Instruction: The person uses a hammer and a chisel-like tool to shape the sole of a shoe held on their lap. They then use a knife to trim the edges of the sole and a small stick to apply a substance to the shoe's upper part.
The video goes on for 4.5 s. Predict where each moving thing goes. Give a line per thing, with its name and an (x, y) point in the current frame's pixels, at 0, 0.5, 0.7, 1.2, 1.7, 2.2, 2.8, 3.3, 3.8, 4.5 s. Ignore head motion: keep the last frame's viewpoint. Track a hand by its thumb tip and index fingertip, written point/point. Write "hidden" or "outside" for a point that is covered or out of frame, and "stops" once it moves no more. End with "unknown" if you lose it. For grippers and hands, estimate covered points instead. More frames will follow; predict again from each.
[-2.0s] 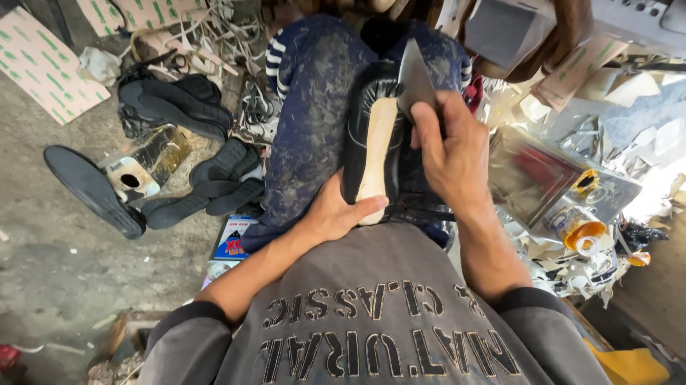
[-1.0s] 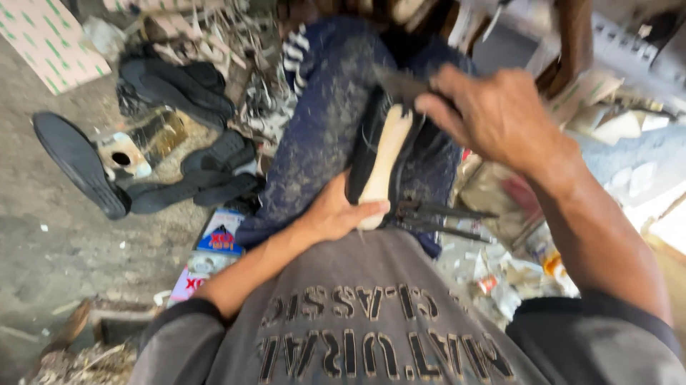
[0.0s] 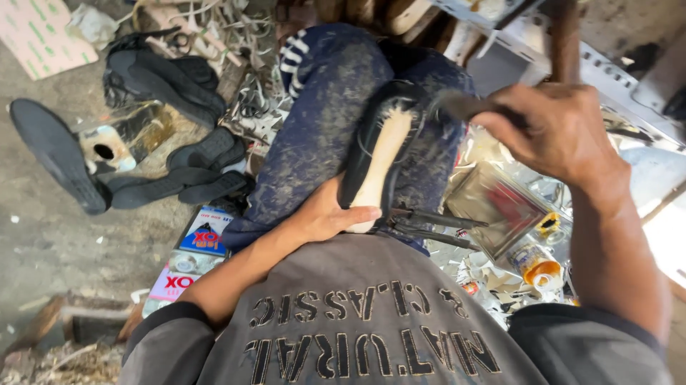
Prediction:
black leather shoe on wooden last: (383, 155) (375, 166) (377, 166) (373, 159) (366, 157) (371, 154) (365, 163) (361, 221) (415, 160) (358, 116)
flat steel knife: (463, 106) (657, 63) (634, 96) stops
cobbler's hammer with wooden handle: (564, 37) (564, 37) (579, 42) (563, 174) (556, 196) (551, 228) (625, 24) (583, 62) stops
left hand: (378, 212)/(377, 181) (390, 192)/(380, 115) (390, 185)/(397, 133) (398, 169)/(393, 124) (393, 165)/(386, 121) (396, 166)/(386, 117) (388, 186)/(388, 129) (392, 204)/(408, 210) (218, 99)/(184, 59) (230, 129)/(225, 126)
right hand: (476, 121)/(490, 112) (625, 61)/(651, 29) (575, 36)/(595, 17) (515, 157)/(502, 188) (492, 199)/(491, 193) (472, 198)/(461, 211) (594, 46)/(621, 15) (434, 248)/(439, 238) (437, 200)/(445, 157) (365, 155)/(389, 109)

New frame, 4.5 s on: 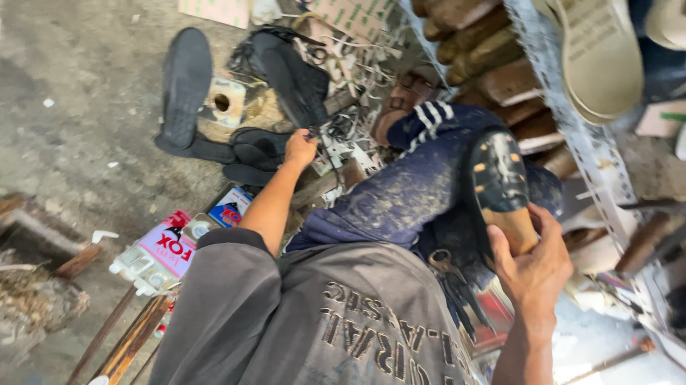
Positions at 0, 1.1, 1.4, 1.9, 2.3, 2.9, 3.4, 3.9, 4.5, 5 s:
black leather shoe on wooden last: (504, 198) (497, 213) (492, 210) (495, 212) (494, 211) (511, 212) (563, 301) (530, 289) (575, 308) (566, 315)
black rubber sole: (185, 86) (185, 86) (185, 86) (221, 88) (215, 85) (135, 45) (409, 154) (468, 223) (527, 246) (527, 246)
left hand: (314, 138)/(308, 133) (251, 195)/(250, 191) (205, 132)/(182, 124) (234, 122)/(206, 99) (215, 112)/(193, 102) (138, 61)/(111, 49) (413, 182)/(409, 140) (485, 206)/(489, 168) (576, 332)/(608, 276) (554, 332)/(610, 298)
right hand: (495, 228)/(532, 206) (488, 246)/(530, 221) (484, 246)/(526, 220) (488, 245)/(527, 223) (490, 245)/(528, 221) (503, 251)/(537, 227) (527, 279)/(506, 282) (521, 292)/(490, 276) (538, 322)/(550, 317) (558, 325)/(552, 330)

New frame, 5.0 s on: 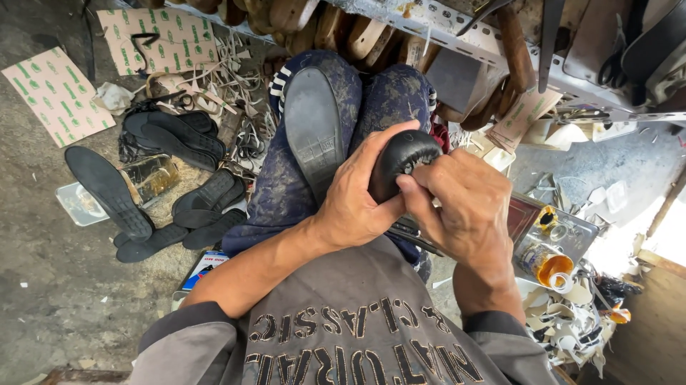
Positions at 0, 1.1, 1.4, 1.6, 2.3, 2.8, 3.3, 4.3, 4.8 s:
black leather shoe on wooden last: (405, 166) (425, 148) (420, 139) (475, 122) (358, 150) (369, 149) (371, 158) (357, 162) (380, 128)
cobbler's hammer with wooden handle: (513, 43) (513, 43) (513, 43) (514, 42) (515, 39) (575, 215) (507, 163) (485, 170) (534, 16)
black rubber sole: (315, 130) (283, 131) (259, 147) (304, 148) (304, 114) stops
left hand: (413, 189)/(413, 120) (269, 125)/(268, 80) (244, 107)/(277, 114) (323, 134)/(283, 85) (328, 186)/(345, 118) (330, 150)/(351, 118) (332, 150)/(354, 121) (310, 166)/(340, 124) (369, 186)/(345, 116)
right hand: (404, 179)/(413, 188) (454, 183)/(411, 154) (451, 179)/(424, 141) (434, 195)/(426, 150) (515, 47)/(525, 30) (459, 156)/(459, 174) (480, 152)/(478, 154) (462, 168)/(457, 197) (508, 38)/(533, 9)

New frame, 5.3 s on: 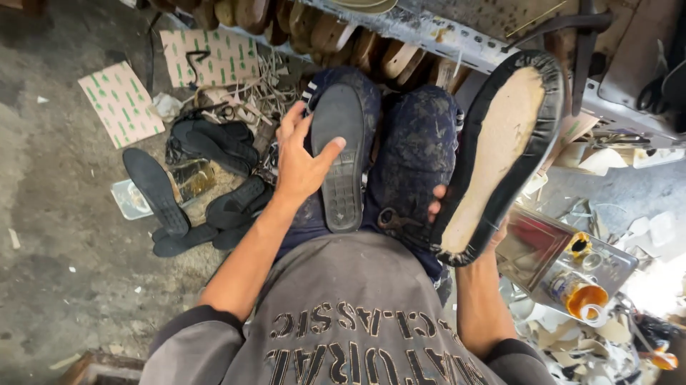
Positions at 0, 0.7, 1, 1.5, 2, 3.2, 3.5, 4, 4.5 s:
black leather shoe on wooden last: (498, 155) (335, 136) (340, 143) (357, 168) (372, 185) (351, 128) (351, 124) (367, 123) (380, 120)
cobbler's hammer with wooden handle: (555, 45) (555, 45) (555, 45) (555, 45) (555, 45) (555, 45) (555, 45) (569, 30) (485, 51)
black rubber sole: (341, 155) (304, 135) (310, 141) (333, 182) (348, 201) (346, 139) (348, 135) (362, 133) (372, 131)
left hand: (341, 140)/(311, 110) (325, 140)/(300, 56) (335, 150)/(308, 63) (346, 175)/(327, 87) (365, 173)/(355, 103) (374, 123)/(433, 114) (378, 118)/(426, 99) (393, 117)/(438, 102) (401, 116)/(447, 102)
right hand: (511, 217)/(447, 188) (364, 189)/(384, 153) (369, 198)/(390, 160) (385, 223)/(409, 183) (381, 247)/(414, 175) (551, 43)/(548, 40) (582, 2)/(577, 1) (538, 60)/(554, 49) (533, 40)/(543, 30)

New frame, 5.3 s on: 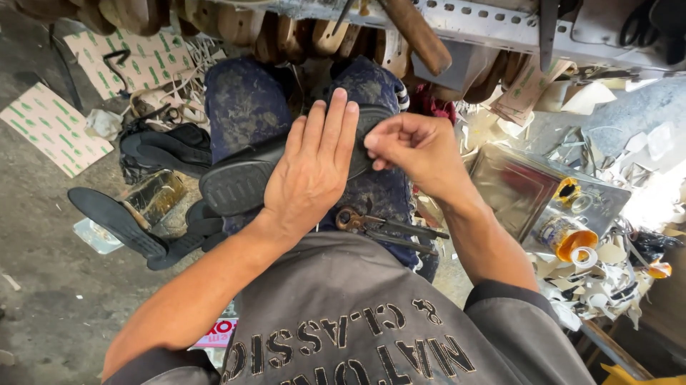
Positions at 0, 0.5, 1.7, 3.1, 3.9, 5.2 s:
black leather shoe on wooden last: (295, 156) (293, 158) (294, 153) (298, 154) (301, 155) (298, 133)
cobbler's hammer with wooden handle: (413, 30) (413, 30) (413, 30) (402, 25) (461, 178) (462, 26)
black rubber sole: (297, 164) (296, 165) (297, 160) (301, 161) (303, 161) (287, 180)
left hand: (339, 141)/(351, 106) (339, 140)/(346, 105) (345, 139)/(349, 100) (338, 138)/(352, 102) (338, 134)/(353, 102) (218, 114)/(240, 87)
right hand: (366, 144)/(367, 145) (365, 139)/(366, 145) (372, 141)/(373, 138) (386, 14)/(403, 8) (439, 194)/(437, 164) (393, 148)/(397, 121)

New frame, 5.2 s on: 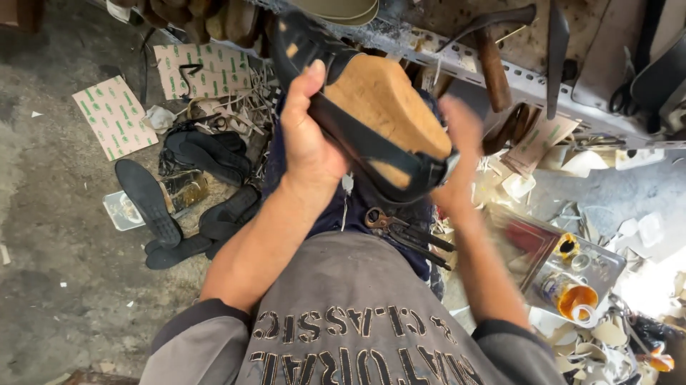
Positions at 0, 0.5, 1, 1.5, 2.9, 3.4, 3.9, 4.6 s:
black leather shoe on wooden last: (364, 112) (371, 117) (366, 103) (359, 110) (365, 189) (365, 187) (366, 189) (346, 186)
black rubber sole: (345, 150) (406, 119) (401, 101) (390, 108) (364, 220) (366, 216) (370, 217) (345, 220)
thin yellowish stick: hidden (506, 39) (506, 39) (506, 39) (506, 39) (506, 39) (468, 89) (395, 184)
left hand: (325, 71)/(339, 62) (343, 152)/(375, 191) (376, 124)/(355, 73) (371, 138)/(351, 86) (373, 218)/(363, 149) (376, 222)/(361, 146) (380, 218)/(370, 146) (355, 217)/(325, 141)
right hand: (429, 148)/(438, 124) (356, 156)/(371, 123) (401, 90)/(396, 52) (401, 104)/(389, 50) (382, 234)/(399, 163) (534, 49)/(520, 42) (523, 45)/(512, 40) (369, 224)/(381, 182)

